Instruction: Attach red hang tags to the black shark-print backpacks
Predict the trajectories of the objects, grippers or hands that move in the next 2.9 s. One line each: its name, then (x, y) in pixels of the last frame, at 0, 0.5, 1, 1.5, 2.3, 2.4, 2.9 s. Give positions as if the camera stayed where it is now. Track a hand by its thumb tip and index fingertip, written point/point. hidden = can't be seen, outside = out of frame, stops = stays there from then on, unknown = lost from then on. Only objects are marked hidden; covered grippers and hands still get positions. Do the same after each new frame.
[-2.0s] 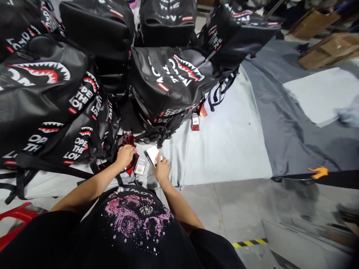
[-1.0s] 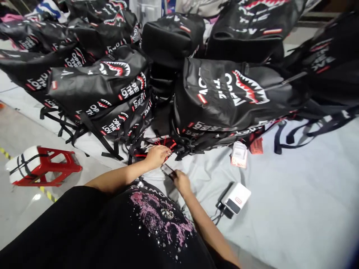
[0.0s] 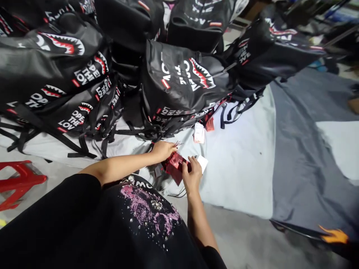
bunch of red hang tags: (175, 164) (186, 153) (176, 161) (181, 158) (185, 152) stops
left hand: (177, 148)/(174, 150) (185, 137)/(180, 140) (175, 142)/(172, 145) (174, 140)/(174, 141) (183, 140)/(182, 139) stops
right hand: (184, 163)/(188, 157) (190, 167)/(195, 159) (180, 160)/(182, 155) (173, 147)/(173, 142) (175, 145)/(175, 141) (177, 145)/(175, 142) (180, 146)/(177, 144)

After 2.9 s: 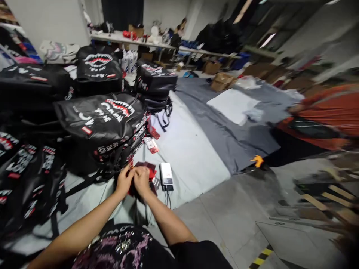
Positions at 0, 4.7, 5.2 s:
bunch of red hang tags: (141, 176) (147, 186) (147, 186)
left hand: (133, 169)/(134, 164) (35, 247)/(38, 240) (86, 216)/(92, 210)

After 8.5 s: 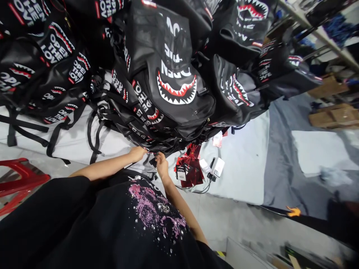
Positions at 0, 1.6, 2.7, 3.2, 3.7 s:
red hang tag with barcode label: (148, 155) hidden (147, 166) stops
left hand: (144, 153)/(148, 154) (149, 155)/(152, 156) (157, 157)/(153, 160) (158, 157)/(154, 159) (155, 157)/(153, 159)
right hand: (159, 158)/(157, 154) (162, 162)/(162, 163) (157, 153)/(157, 155) (159, 156)/(157, 155) unknown

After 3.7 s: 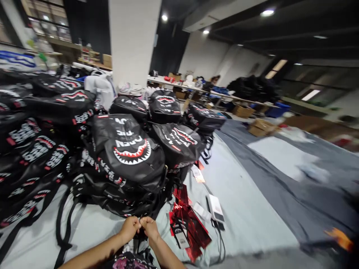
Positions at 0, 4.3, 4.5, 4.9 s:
red hang tag with barcode label: (135, 243) (140, 242) (144, 242) (143, 241)

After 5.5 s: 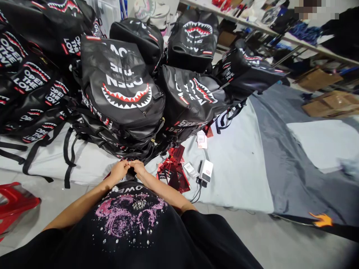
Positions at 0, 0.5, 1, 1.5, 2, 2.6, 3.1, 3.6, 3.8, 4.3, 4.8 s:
red hang tag with barcode label: (130, 173) (126, 171) (123, 168) hidden hidden hidden hidden hidden hidden hidden hidden
red hang tag with barcode label: hidden hidden (167, 175) (158, 169) (113, 180) (119, 178) (119, 173) (120, 170) (123, 168) (125, 170) (129, 170)
left hand: (127, 166)/(128, 167) (136, 166)/(137, 160) (170, 165)/(169, 165) (161, 157)/(161, 156) (117, 157)/(120, 158) (129, 156)/(132, 157) (122, 164)/(124, 155) (122, 157)/(122, 159) (124, 156)/(124, 157) (128, 159)/(130, 160) (128, 159)/(132, 160)
right hand: (129, 163)/(131, 165) (166, 163)/(167, 166) (166, 168)/(164, 170) (161, 166)/(163, 169) (134, 158)/(134, 152) (136, 156)/(136, 155) (138, 160)/(138, 160) (132, 163)/(136, 162) (130, 159)/(134, 160) (129, 158)/(133, 157) (128, 156)/(132, 156)

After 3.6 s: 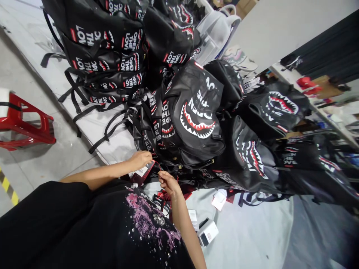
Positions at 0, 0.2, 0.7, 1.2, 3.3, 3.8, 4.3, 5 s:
red hang tag with barcode label: (144, 170) (146, 171) (148, 174) (149, 176) hidden hidden (155, 174) (150, 176)
left hand: (152, 162)/(151, 163) (154, 162)/(152, 162) (156, 167)/(156, 168) (155, 166)/(156, 169) (156, 169)/(157, 168) (156, 169)/(154, 168) (157, 167)/(156, 168) (153, 167)/(153, 169)
right hand: (159, 174)/(160, 174) (160, 169)/(160, 171) (159, 167)/(160, 168) (159, 165)/(160, 166) unknown

